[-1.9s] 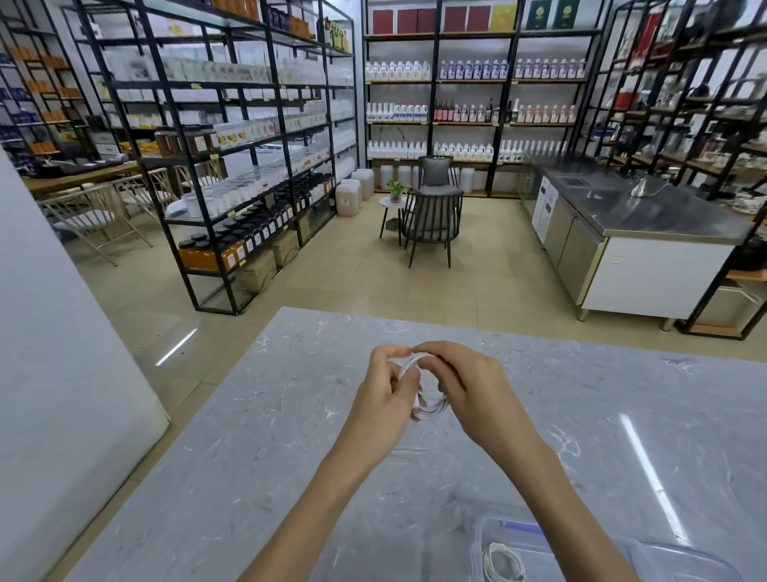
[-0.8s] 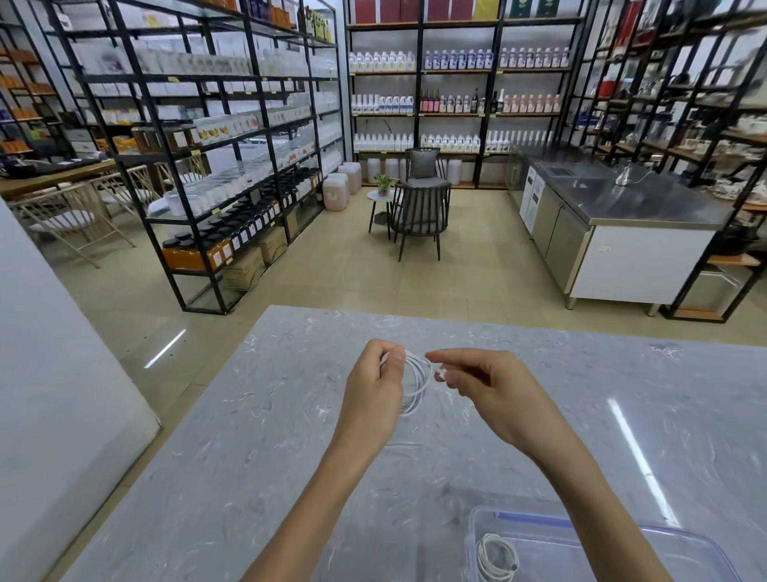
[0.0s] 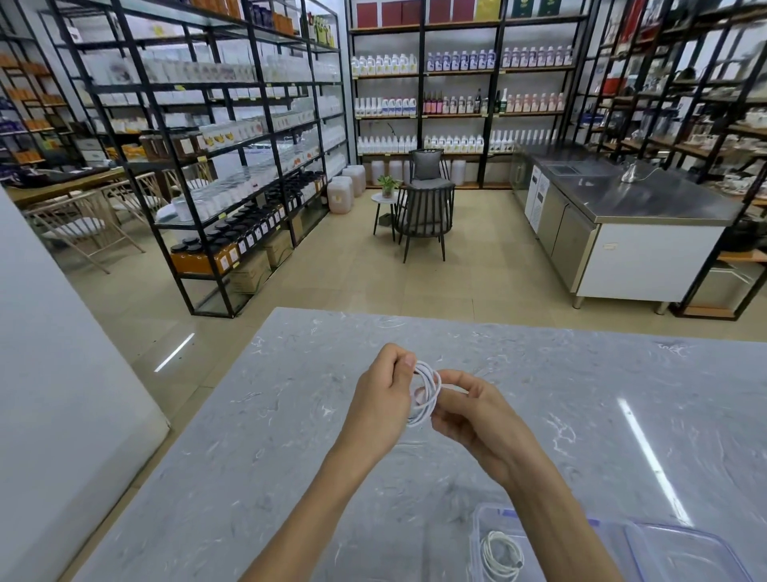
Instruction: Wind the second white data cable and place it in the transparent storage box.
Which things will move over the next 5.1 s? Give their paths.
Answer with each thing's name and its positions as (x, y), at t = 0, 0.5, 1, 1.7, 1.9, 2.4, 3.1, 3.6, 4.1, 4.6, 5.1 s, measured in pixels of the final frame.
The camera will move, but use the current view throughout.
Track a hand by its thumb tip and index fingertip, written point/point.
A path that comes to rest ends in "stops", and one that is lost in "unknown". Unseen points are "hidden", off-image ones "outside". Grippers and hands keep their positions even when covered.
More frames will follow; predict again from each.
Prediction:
coiled white data cable: (422, 392) (419, 390) (411, 367) (409, 362) (407, 361) (444, 385) (457, 404) (538, 439) (569, 528) (553, 562) (549, 564)
left hand: (409, 352)/(415, 373) (402, 354)/(412, 372) (392, 335)/(412, 349) (385, 337)/(400, 344) (385, 338)/(398, 344) (435, 380)/(444, 360) (443, 395)/(452, 378) (539, 441)/(531, 412) (562, 528)/(542, 499) (490, 546)/(473, 500) (480, 551)/(472, 500)
right hand: (426, 391)/(418, 381) (433, 393)/(432, 351) (414, 364)/(405, 347) (433, 350)/(422, 343) (429, 359)/(409, 359) (458, 371)/(452, 349) (471, 408)/(474, 368) (568, 427)/(550, 418) (589, 525)/(579, 526) (567, 566)/(561, 567) (570, 555)/(560, 567)

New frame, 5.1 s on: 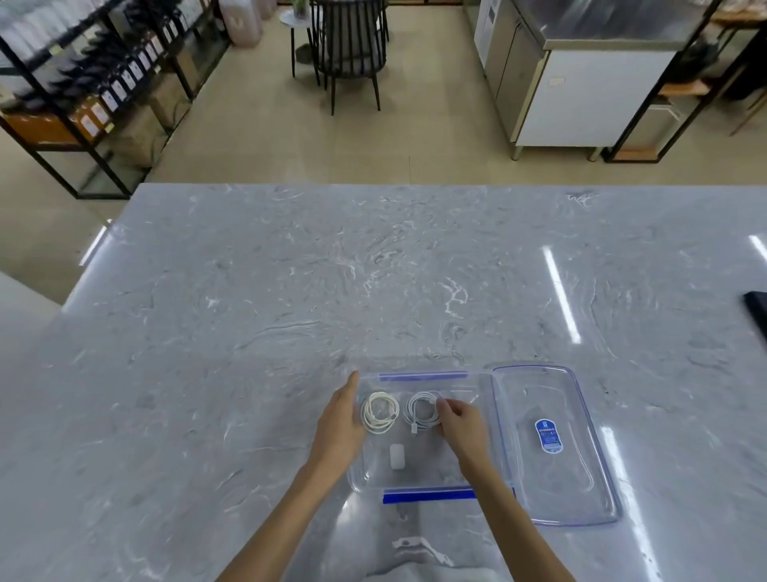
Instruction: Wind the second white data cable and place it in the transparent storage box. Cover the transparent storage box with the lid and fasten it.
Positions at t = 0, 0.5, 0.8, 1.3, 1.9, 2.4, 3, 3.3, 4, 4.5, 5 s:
coiled white data cable: (423, 409) (422, 407) (420, 405) (421, 404) (419, 403) (419, 404) (394, 402) stops
transparent storage box with blue latches: (427, 437) (427, 437) (427, 437) (427, 437) (427, 437) (427, 437) (420, 432) (401, 428) stops
left hand: (356, 413)/(353, 371) (357, 405)/(355, 369) (359, 408)/(356, 375) (363, 425)/(374, 406) (357, 428)/(368, 398) (369, 427)/(375, 400) (338, 432)/(337, 396) (319, 428)/(319, 391) (314, 418)/(302, 392) (515, 368)/(516, 357) (518, 394)/(513, 361)
right hand: (440, 401)/(431, 411) (443, 404)/(429, 413) (434, 413)/(444, 398) (424, 423)/(442, 397) (421, 418)/(437, 394) (421, 418)/(436, 394) (502, 441)/(507, 419) (480, 437)/(484, 417) (505, 447)/(498, 429) (598, 534)/(607, 521) (597, 536)/(592, 508)

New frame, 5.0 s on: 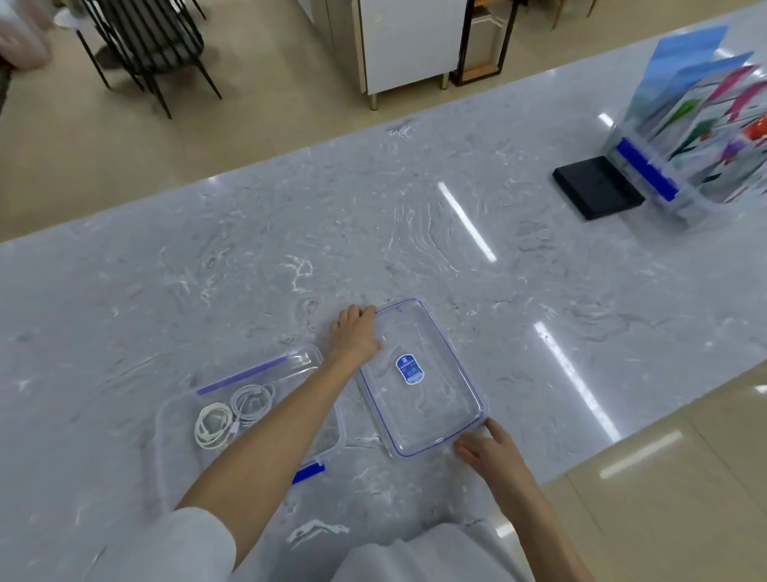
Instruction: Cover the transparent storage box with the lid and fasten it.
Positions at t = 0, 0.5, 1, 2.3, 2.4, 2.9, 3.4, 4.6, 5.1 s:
transparent lid with blue label: (415, 374) (329, 305) (252, 414) (259, 421) stops
left hand: (382, 342)/(371, 313) (251, 308)/(230, 306) (175, 457)/(169, 464) (182, 465)/(171, 451) (186, 468)/(170, 453) (194, 459)/(163, 422) (237, 383)/(223, 352) (235, 388)/(224, 358) (271, 539)/(228, 465)
right hand: (463, 443)/(458, 420) (407, 320)/(412, 299) (316, 390)/(323, 369) (320, 392)/(337, 366) (321, 394)/(337, 367) (328, 400)/(344, 369) (242, 440)/(262, 382) (253, 412)/(273, 369) (302, 502)/(300, 434)

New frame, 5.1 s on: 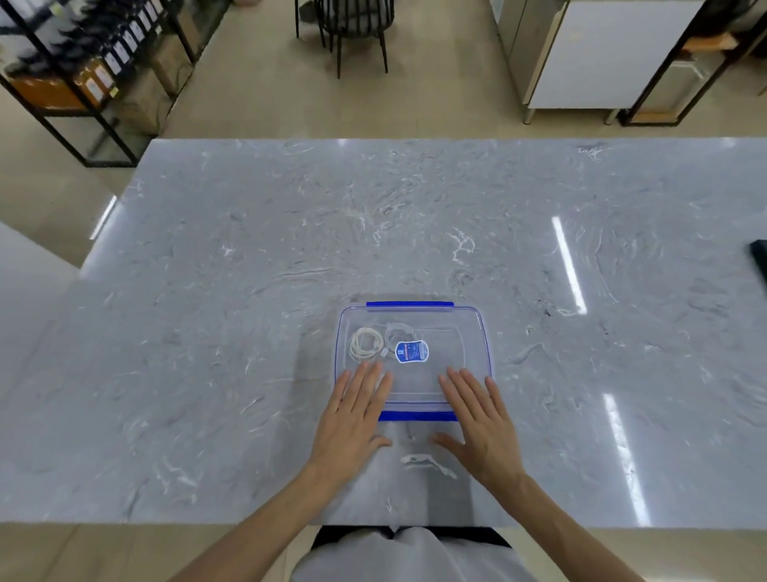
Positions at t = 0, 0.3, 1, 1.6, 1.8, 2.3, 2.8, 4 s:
transparent storage box with blue latches: (412, 364) (412, 364) (412, 364) (412, 364) (412, 364) (407, 352) (390, 300) (407, 197)
transparent lid with blue label: (412, 353) (413, 352) (412, 352) (412, 351) (411, 349) (410, 341) (390, 291) (406, 186)
left hand: (395, 452)/(382, 377) (390, 427)/(396, 382) (391, 416)/(389, 381) (396, 408)/(392, 373) (397, 407)/(394, 373) (354, 361)/(343, 343) (415, 288)/(408, 259) (392, 249)/(386, 208)
right hand: (431, 435)/(446, 379) (439, 430)/(445, 379) (431, 414)/(440, 373) (433, 409)/(444, 371) (436, 404)/(441, 371) (450, 314)/(460, 300) (398, 362)/(395, 347) (417, 238)/(423, 206)

